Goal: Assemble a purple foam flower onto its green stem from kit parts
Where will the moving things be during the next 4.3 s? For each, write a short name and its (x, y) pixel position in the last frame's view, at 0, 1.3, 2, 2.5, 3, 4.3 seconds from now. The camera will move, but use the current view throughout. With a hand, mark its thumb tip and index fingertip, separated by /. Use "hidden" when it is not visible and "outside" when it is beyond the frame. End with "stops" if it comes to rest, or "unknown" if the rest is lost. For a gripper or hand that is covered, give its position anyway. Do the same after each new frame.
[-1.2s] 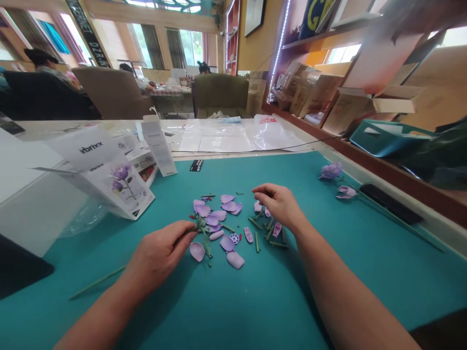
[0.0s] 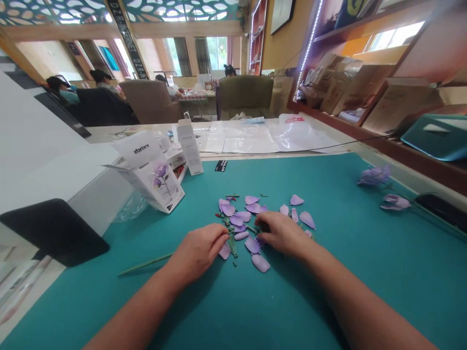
long green flower stem: (177, 253) (182, 254) (184, 243) (185, 247) (183, 245) (185, 250)
small thin green sepal piece: (263, 195) (263, 195) (263, 195) (263, 195) (263, 193) (236, 237)
left hand: (228, 235)/(227, 244) (233, 244)/(232, 254) (229, 241)/(229, 250) (228, 244)/(232, 244) (228, 238)/(228, 245) (232, 242)/(232, 250)
right hand: (263, 234)/(256, 227) (240, 239)/(243, 247) (264, 241)/(273, 255) (274, 222)/(271, 225) (268, 195)/(265, 196) (240, 238)/(237, 243)

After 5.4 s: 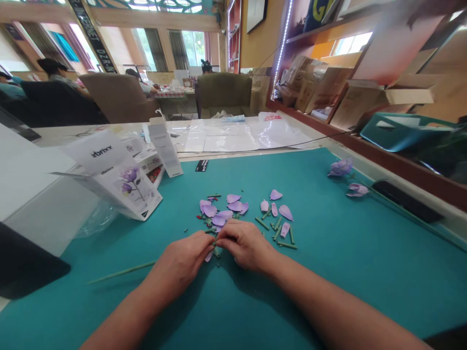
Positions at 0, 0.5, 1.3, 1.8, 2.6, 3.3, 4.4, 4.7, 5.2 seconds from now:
left hand: (213, 245)/(213, 253) (204, 238)/(212, 234) (207, 239)/(214, 235) (207, 239)/(215, 235) (206, 239)/(213, 237) (206, 238)/(211, 239) (206, 237)/(213, 233) (207, 238)/(213, 234) (210, 239)/(214, 241)
right hand: (219, 240)/(220, 246) (253, 215)/(247, 216) (223, 229)/(227, 233) (222, 234)/(226, 239) (222, 237)/(223, 242) (219, 241)/(219, 245) (256, 225)/(253, 231) (233, 232)/(230, 235) (225, 229)/(221, 235)

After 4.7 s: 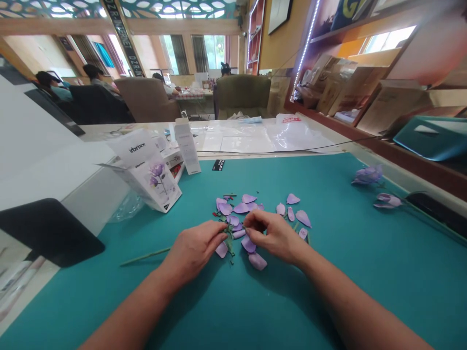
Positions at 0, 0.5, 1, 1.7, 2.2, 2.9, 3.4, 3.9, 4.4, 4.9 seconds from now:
small thin green sepal piece: (243, 227) (237, 227) (236, 229) (234, 232) (235, 233) hidden hidden hidden hidden hidden
left hand: (224, 234)/(229, 231) (227, 235)/(230, 237) (227, 235)/(229, 237) (227, 237)/(226, 243) (227, 238)/(228, 244) (221, 229)/(223, 229) (219, 227)/(222, 227) (222, 230)/(226, 230) (223, 232)/(227, 231) (223, 232)/(228, 233)
right hand: (249, 230)/(247, 233) (242, 227)/(238, 232) (243, 226)/(239, 234) (240, 232)/(236, 238) (239, 232)/(237, 239) (273, 207)/(272, 213) (263, 221)/(255, 221) (262, 224)/(259, 229) (242, 228)/(242, 224) (238, 227)/(240, 223)

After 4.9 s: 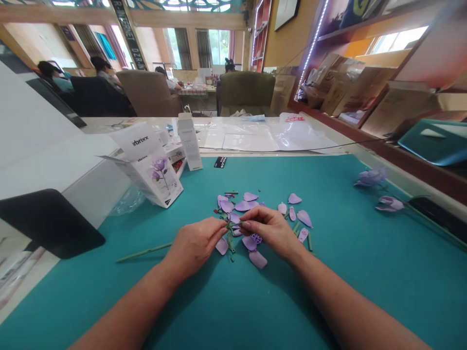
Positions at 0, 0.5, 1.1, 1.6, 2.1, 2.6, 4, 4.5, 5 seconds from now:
long green flower stem: (175, 243) (176, 244) (175, 245) (206, 231) (213, 231) (236, 234) (190, 211) (198, 219) (209, 217)
left hand: (225, 229)/(229, 231) (226, 230)/(229, 234) (225, 229)/(229, 232) (221, 230)/(224, 223) (227, 223)/(227, 226) (248, 226)/(243, 240) (192, 195)/(198, 191) (205, 203)/(211, 200) (216, 206)/(223, 200)
right hand: (240, 225)/(242, 220) (238, 227)/(239, 223) (238, 225)/(237, 224) (262, 200)/(262, 202) (235, 223)/(239, 228) (250, 218)/(249, 223) (237, 202)/(236, 203) (231, 197)/(233, 199) (225, 203)/(230, 203)

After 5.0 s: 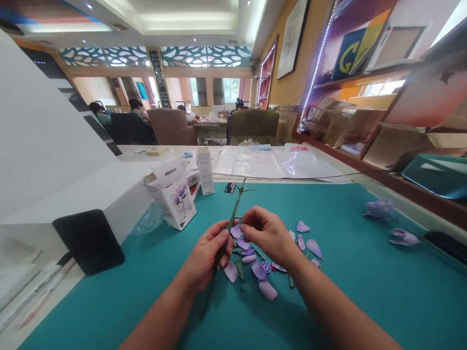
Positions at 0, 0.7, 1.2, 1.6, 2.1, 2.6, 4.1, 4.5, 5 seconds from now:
long green flower stem: (225, 240) (229, 237) (228, 240) (231, 241) (230, 241) (224, 243) (204, 236) (207, 234) (211, 241)
small thin green sepal piece: (239, 219) (240, 227) (241, 233) (241, 236) (238, 234) (235, 228) hidden hidden hidden
left hand: (233, 230)/(236, 225) (235, 234)/(237, 227) (235, 238)/(240, 230) (237, 241)/(241, 233) (235, 238)/(239, 235) (232, 232)/(232, 242) (211, 220)/(214, 218) (213, 222)/(216, 218) (216, 224)/(220, 218)
right hand: (240, 228)/(244, 228) (239, 232)/(243, 233) (243, 237)/(246, 238) (245, 240)/(249, 240) (240, 235)/(245, 237) (234, 229)/(236, 232) (260, 212)/(258, 214) (294, 196)/(293, 200) (301, 230)/(296, 232)

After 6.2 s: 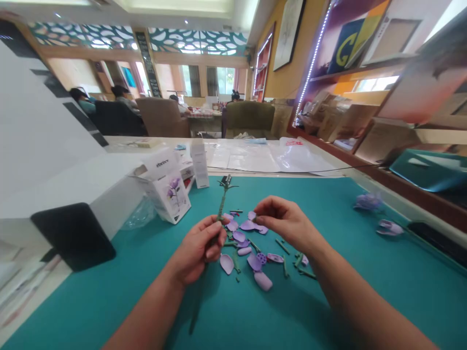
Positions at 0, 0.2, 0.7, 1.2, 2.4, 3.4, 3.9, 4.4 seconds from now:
small green connector piece: (254, 220) (231, 224) (226, 228) (234, 221) (229, 226) (227, 229) stops
left hand: (225, 224)/(226, 224) (228, 226)/(227, 229) (231, 226)/(221, 234) (224, 220)/(226, 231) (226, 223)/(226, 237) (221, 227)/(225, 236) (231, 236)/(227, 240) (227, 234)/(225, 242)
right hand: (254, 221)/(256, 215) (231, 226)/(234, 220) (230, 231)/(226, 234) (234, 222)/(237, 223) (230, 225)/(230, 226) (228, 228)/(231, 231) stops

